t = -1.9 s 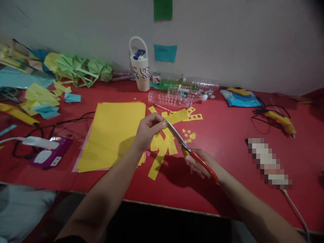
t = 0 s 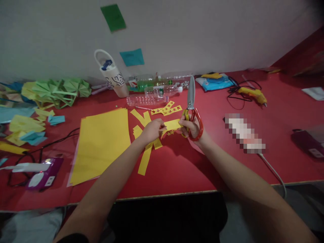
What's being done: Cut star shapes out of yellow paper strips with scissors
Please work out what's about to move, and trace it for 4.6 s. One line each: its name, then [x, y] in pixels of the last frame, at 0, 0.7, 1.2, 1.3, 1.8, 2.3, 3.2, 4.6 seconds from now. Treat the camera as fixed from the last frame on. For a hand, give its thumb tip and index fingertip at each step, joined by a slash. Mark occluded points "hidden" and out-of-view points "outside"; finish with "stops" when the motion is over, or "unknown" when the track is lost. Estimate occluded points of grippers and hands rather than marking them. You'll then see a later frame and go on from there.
red-handled scissors: [191, 110] [182, 117] [172, 124] [170, 124] [165, 134] stops
yellow paper strip: [172, 125] [167, 129] [161, 133] [155, 127] [138, 121] [137, 123] stops
left hand: [165, 129]/[163, 130] [166, 133]/[163, 134] [166, 135]/[164, 139] [160, 129]/[160, 128] [142, 123]/[140, 125] stops
right hand: [177, 121]/[182, 122] [170, 126]/[176, 127] [162, 133]/[171, 136] [162, 133]/[174, 138] [161, 147]/[174, 146] [160, 148]/[173, 148] stops

